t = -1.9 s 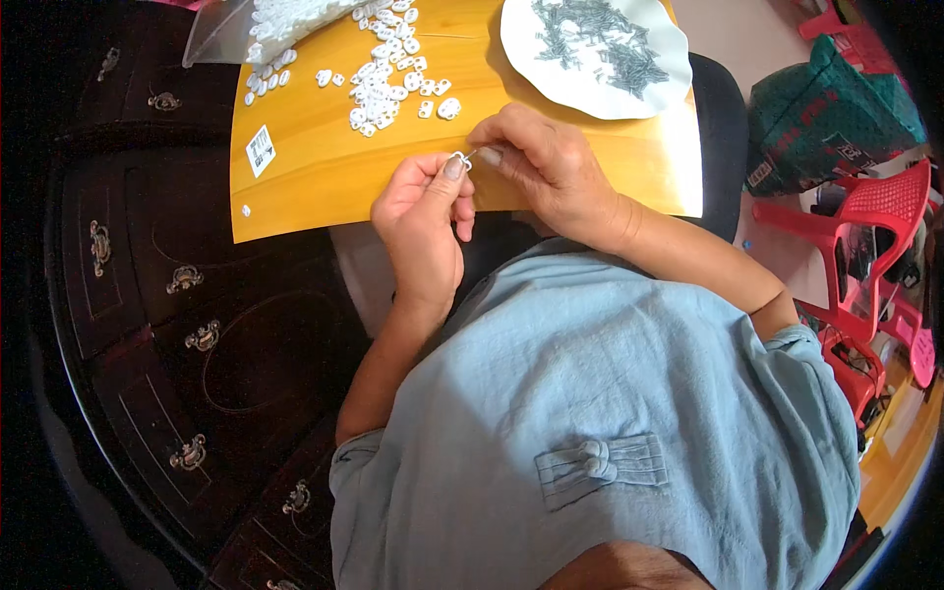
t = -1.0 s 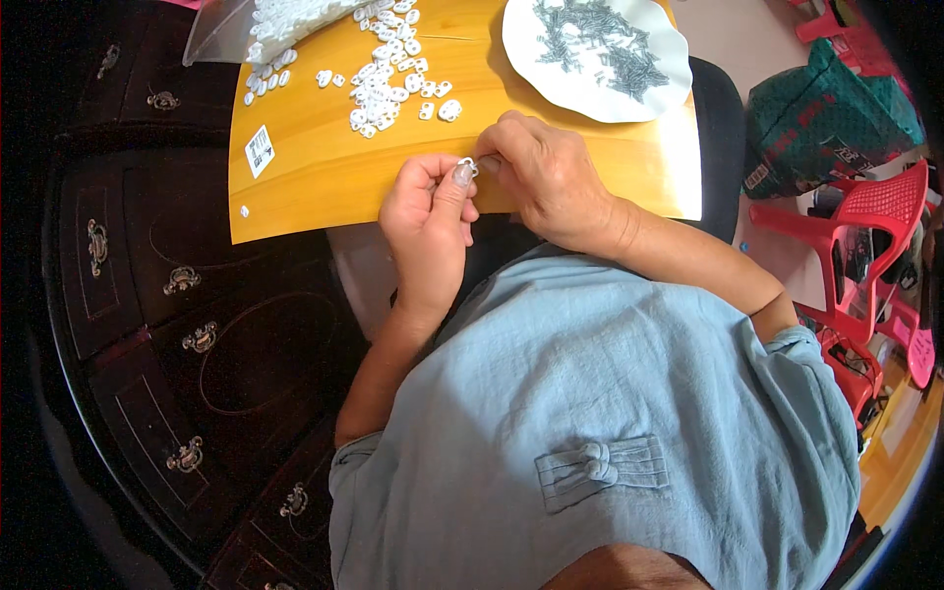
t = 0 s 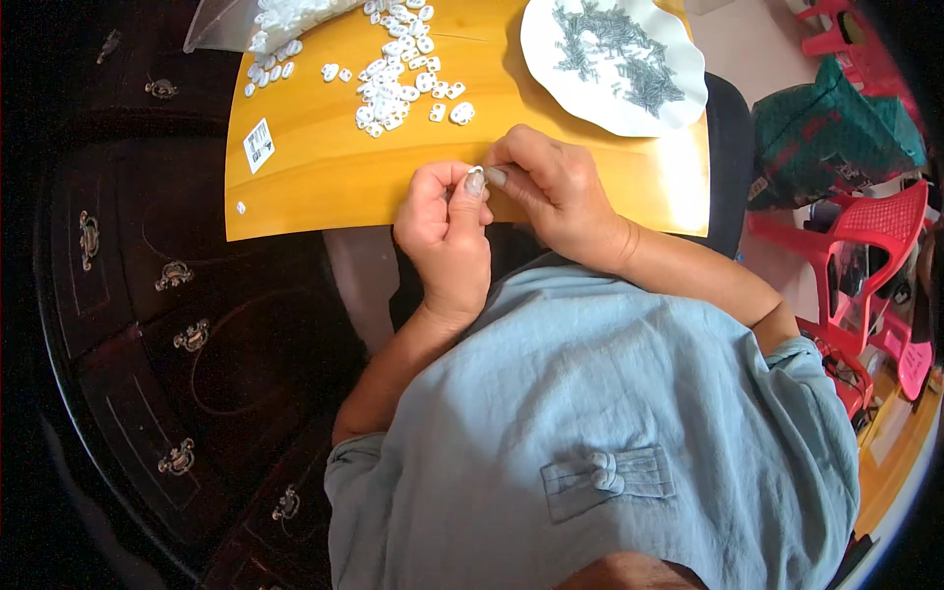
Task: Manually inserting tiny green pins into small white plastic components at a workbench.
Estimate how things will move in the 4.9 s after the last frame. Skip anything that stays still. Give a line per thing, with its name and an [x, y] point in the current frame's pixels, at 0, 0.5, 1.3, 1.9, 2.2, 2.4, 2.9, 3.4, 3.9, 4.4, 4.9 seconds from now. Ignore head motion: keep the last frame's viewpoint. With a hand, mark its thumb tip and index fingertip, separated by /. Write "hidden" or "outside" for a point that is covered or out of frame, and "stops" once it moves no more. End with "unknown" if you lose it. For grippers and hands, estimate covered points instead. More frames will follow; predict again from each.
small white plastic component: [475, 173] [453, 171] [441, 170] [435, 168] [425, 171] [423, 171] [427, 172] stops
tiny green metal pin: [475, 167] [465, 165] [453, 162] [444, 160] [433, 162] [430, 163] [435, 163] stops
small white oval plastic component: hidden hidden hidden hidden hidden [501, 113] [488, 44] hidden hidden hidden [515, 155]
left hand: [474, 177]/[474, 182] [444, 174]/[450, 173] [431, 169]/[444, 172] [423, 171]/[434, 171] [413, 174]/[424, 174] [412, 174]/[423, 174] [412, 174]/[425, 174] [419, 174]/[430, 174] [426, 174]/[435, 176] [425, 176]/[434, 178] [417, 170]/[426, 170]
right hand: [495, 172]/[501, 165] [482, 163]/[490, 156] [428, 86]/[427, 76] [424, 84]/[420, 72] [501, 152]/[500, 132] [515, 175]/[513, 157] [533, 69]/[520, 55] [510, 40]/[508, 31] [500, 88]/[500, 76] [533, 180]/[536, 170] [555, 170]/[544, 154]

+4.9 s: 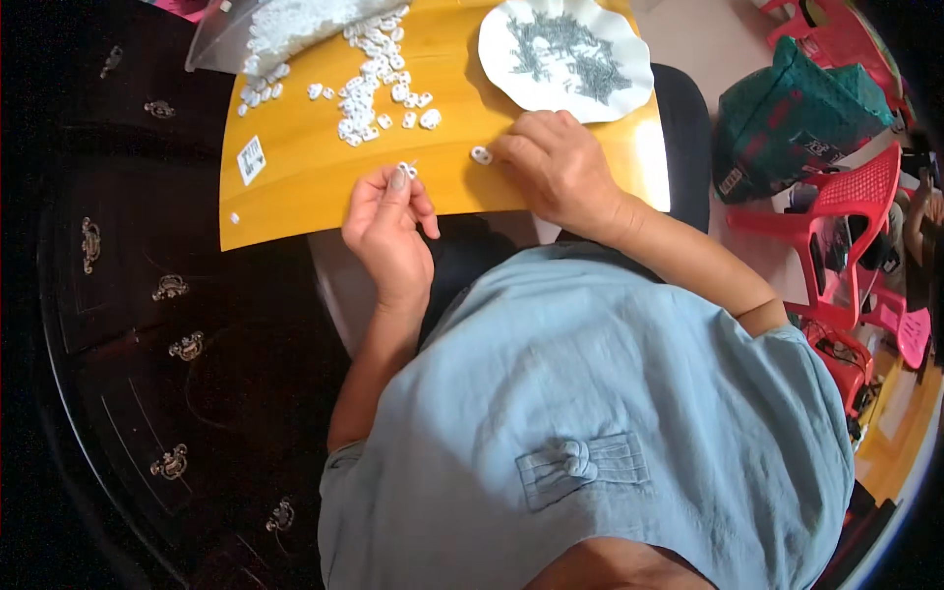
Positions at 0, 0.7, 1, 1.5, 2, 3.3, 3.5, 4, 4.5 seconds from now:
small white plastic component: [407, 171] [416, 172] [422, 171] [455, 153] [465, 150] [481, 156] [483, 169] [485, 181] [485, 183]
tiny green metal pin: [415, 162] [424, 163] [429, 164] [468, 147] [475, 144] hidden hidden hidden hidden
small white oval plastic component: [481, 155] [469, 165] [465, 169] [482, 135] [488, 133] [486, 141] [483, 152] [484, 168] [479, 168]
left hand: [395, 173]/[403, 173] [405, 175]/[412, 175] [412, 172]/[418, 172] [446, 155]/[448, 153] [457, 153]/[457, 151] [472, 162]/[466, 152] [487, 172]/[467, 143] [494, 183]/[475, 147] [497, 189]/[477, 149]
right hand: [518, 166]/[506, 151] [488, 167]/[491, 159] [474, 171]/[478, 168] [494, 130]/[488, 139] [497, 129]/[495, 136] [497, 136]/[491, 142] [496, 148]/[490, 154] [495, 161]/[494, 168] [496, 162]/[493, 172]

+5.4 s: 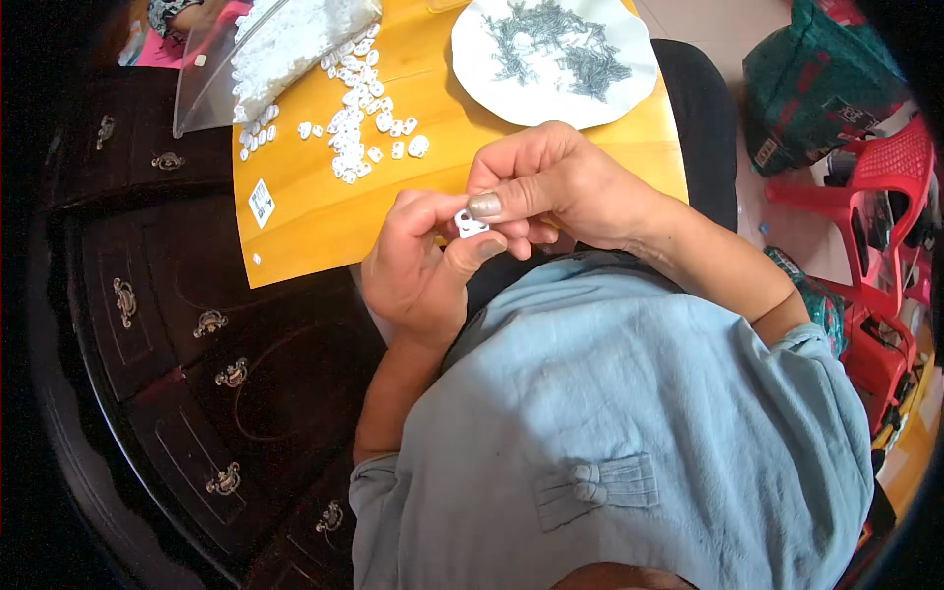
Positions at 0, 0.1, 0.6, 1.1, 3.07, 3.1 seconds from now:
small white plastic component: [474, 230] [476, 230] [466, 216] [461, 186] [463, 195] [463, 197]
small white oval plastic component: [465, 218] [467, 220] [461, 209] [456, 173] [456, 184] [456, 186]
left hand: [497, 233]/[456, 198] [500, 237]/[459, 201] [490, 215]/[460, 193] [451, 192]/[449, 184] [473, 202]/[451, 168] [474, 202]/[452, 169]
right hand: [475, 203]/[487, 221] [479, 203]/[491, 221] [470, 196]/[484, 212] [470, 167]/[473, 183] [473, 171]/[476, 192] [472, 170]/[478, 193]

